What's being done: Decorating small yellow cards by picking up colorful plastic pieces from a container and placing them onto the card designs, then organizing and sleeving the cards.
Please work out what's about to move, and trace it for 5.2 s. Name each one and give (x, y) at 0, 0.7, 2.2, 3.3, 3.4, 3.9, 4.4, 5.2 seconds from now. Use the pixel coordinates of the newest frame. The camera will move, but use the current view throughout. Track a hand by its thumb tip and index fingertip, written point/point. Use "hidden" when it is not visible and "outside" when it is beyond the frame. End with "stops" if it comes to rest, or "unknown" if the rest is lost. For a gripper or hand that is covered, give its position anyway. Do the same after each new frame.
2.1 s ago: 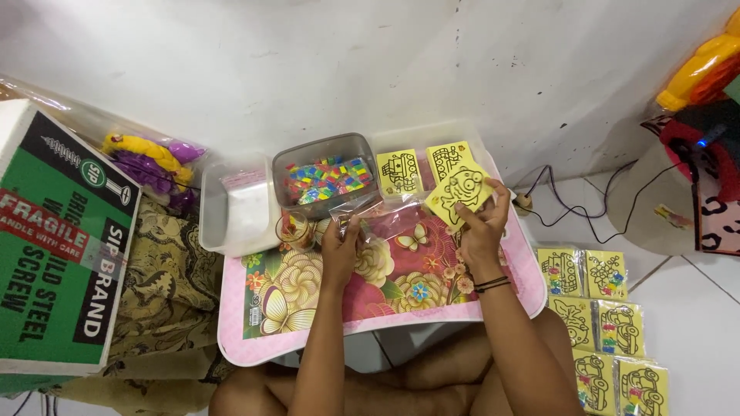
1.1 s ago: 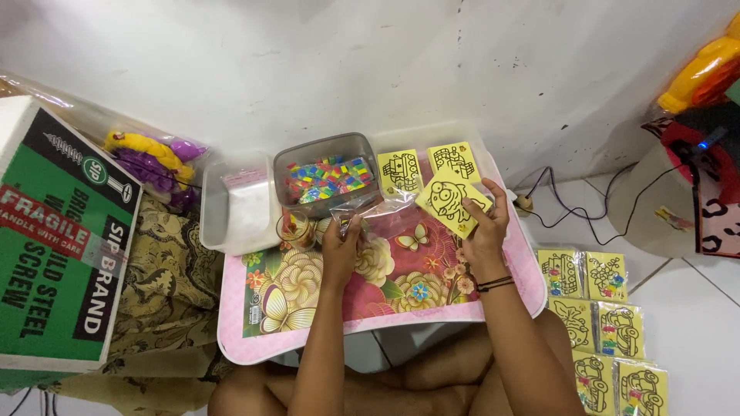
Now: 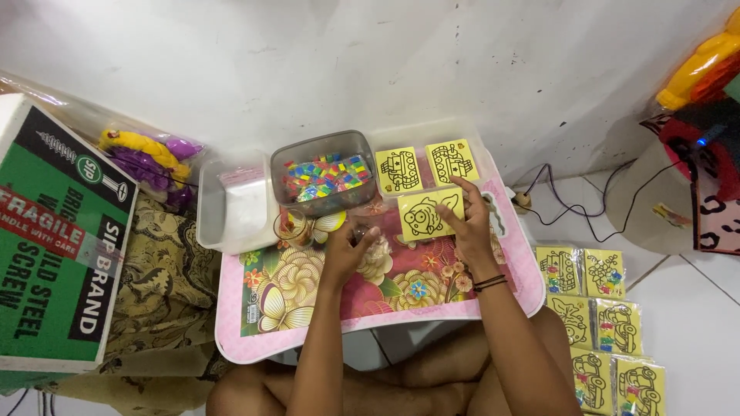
yellow card with fish drawing: (431, 214) (407, 220) (385, 227) stops
left hand: (376, 230)/(372, 229) (377, 229)/(379, 230) (380, 235)/(374, 232) (360, 224)/(367, 227) stops
right hand: (437, 205)/(454, 174) (433, 210)/(435, 201) (424, 224)/(419, 211) (427, 217)/(431, 179) (431, 215)/(433, 189) (423, 222)/(414, 205) (422, 223)/(414, 208) (449, 202)/(434, 191)

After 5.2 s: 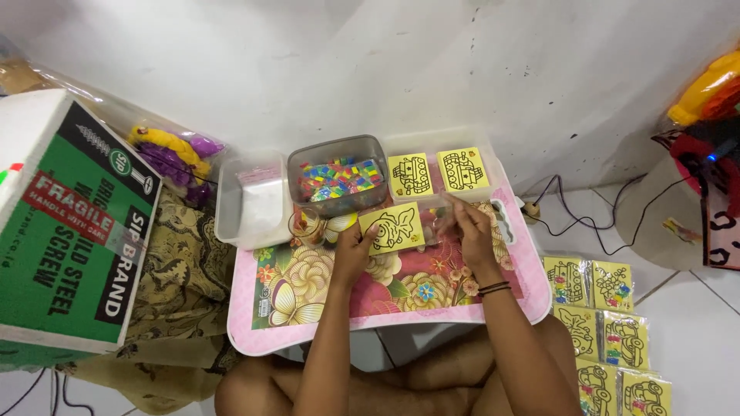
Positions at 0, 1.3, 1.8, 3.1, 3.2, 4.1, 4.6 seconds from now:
clear plastic sleeve: (405, 225) (390, 230) stops
left hand: (374, 227)/(379, 228) (371, 226)/(369, 240) (369, 228)/(369, 244) (370, 228)/(372, 241) (369, 227)/(370, 241) (367, 228)/(371, 233) (367, 229)/(372, 235)
right hand: (459, 205)/(444, 194) (322, 188)/(344, 204) (322, 198)/(338, 209) (332, 198)/(340, 195) (334, 197)/(339, 190) (337, 179)/(334, 176) (337, 185)/(334, 180)

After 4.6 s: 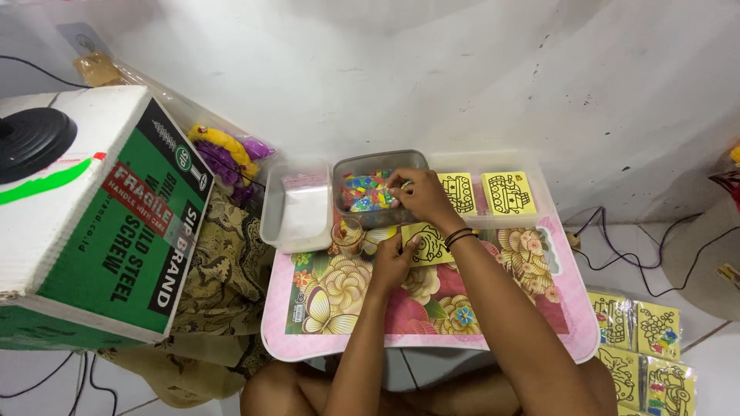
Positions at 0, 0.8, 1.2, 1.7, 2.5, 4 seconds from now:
small packet of colorful pieces: hidden hidden hidden (396, 165) (427, 216) (492, 231)
right hand: (390, 194)/(387, 188) (372, 197)/(399, 210) (376, 187)/(399, 217) (402, 177)/(403, 157) (414, 198)/(404, 164) (493, 226)/(499, 223)

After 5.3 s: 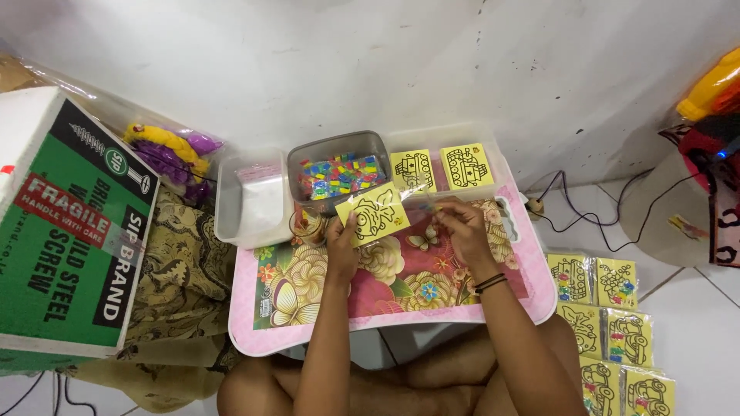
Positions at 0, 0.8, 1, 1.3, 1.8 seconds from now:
right hand: (438, 214)/(435, 205) (449, 205)/(450, 196) (442, 208)/(451, 199) (425, 219)/(425, 212) (424, 225)/(418, 217)

